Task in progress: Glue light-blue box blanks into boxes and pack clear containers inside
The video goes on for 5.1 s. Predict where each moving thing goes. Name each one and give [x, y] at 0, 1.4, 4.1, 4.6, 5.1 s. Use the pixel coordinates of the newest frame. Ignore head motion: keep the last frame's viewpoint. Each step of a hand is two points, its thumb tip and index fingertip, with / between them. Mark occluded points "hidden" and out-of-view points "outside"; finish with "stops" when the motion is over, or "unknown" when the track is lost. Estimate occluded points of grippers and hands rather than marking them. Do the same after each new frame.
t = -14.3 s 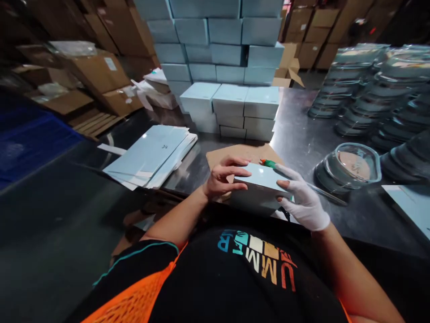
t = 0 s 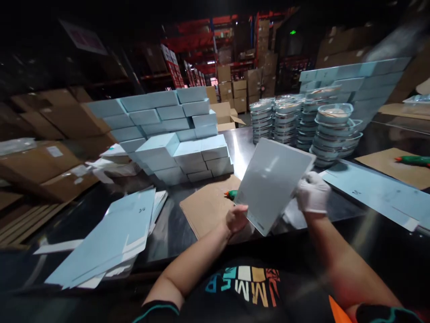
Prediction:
light-blue cardboard box: [272, 184] hidden [225, 206] stops
green hot glue gun: [232, 195] hidden [266, 182] [262, 182] [254, 202]
clear lidded container: hidden [265, 186] [274, 163] stops
right hand: [294, 171]/[291, 177] [255, 216]/[256, 179] [259, 195]/[260, 203] [252, 195]/[256, 199] [250, 184]/[251, 189]

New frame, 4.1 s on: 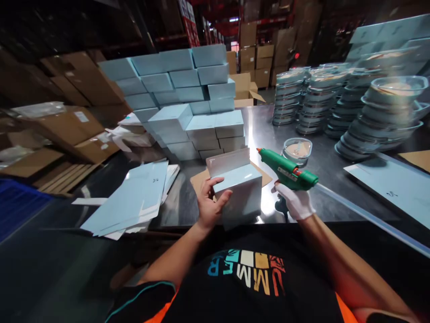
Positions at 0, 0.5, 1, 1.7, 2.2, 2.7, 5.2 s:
light-blue cardboard box: [238, 190] [237, 191] [240, 191] [236, 196] [234, 195] [253, 176] [207, 111]
light-blue cardboard box: [129, 198] [129, 198] [129, 198] [129, 198] [129, 198] [129, 198] [247, 186]
green hot glue gun: [288, 170] [282, 171] [270, 190] [284, 184] stops
left hand: [230, 190]/[222, 180] [229, 188]/[221, 180] [224, 185]/[221, 177] [227, 194]/[220, 185] [229, 199]/[232, 188] [238, 188]/[239, 185] [221, 202]/[218, 202]
right hand: [277, 183]/[276, 192] [268, 182]/[272, 187] [267, 171]/[267, 175] [251, 198]/[250, 186] [249, 200]/[246, 181] [264, 176]/[271, 164] [280, 173]/[281, 158]

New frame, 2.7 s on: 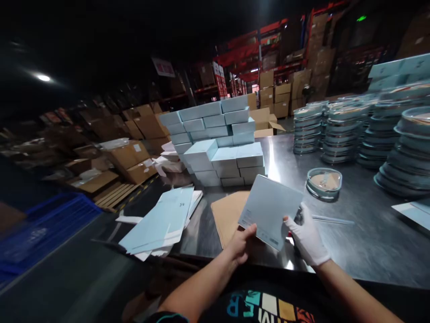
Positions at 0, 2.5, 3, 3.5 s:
light-blue cardboard box: [271, 211] [229, 152] stops
light-blue cardboard box: [160, 219] [263, 225] [265, 260] [251, 259]
left hand: [255, 222]/[257, 218] [238, 237]/[235, 237] [215, 256]/[230, 257] [213, 248]/[228, 245]
right hand: [283, 212]/[290, 197] [299, 211]/[297, 194] [309, 250]/[303, 234] [283, 251]/[269, 253]

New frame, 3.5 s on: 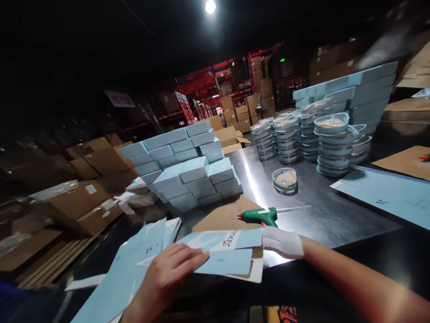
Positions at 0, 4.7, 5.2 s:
light-blue cardboard box: [222, 251] [228, 235] [214, 231]
left hand: [193, 264]/[208, 255] [215, 221]/[212, 211] [219, 230]/[211, 215]
right hand: [253, 241]/[245, 249] [255, 195]/[251, 197] [244, 228]/[242, 212]

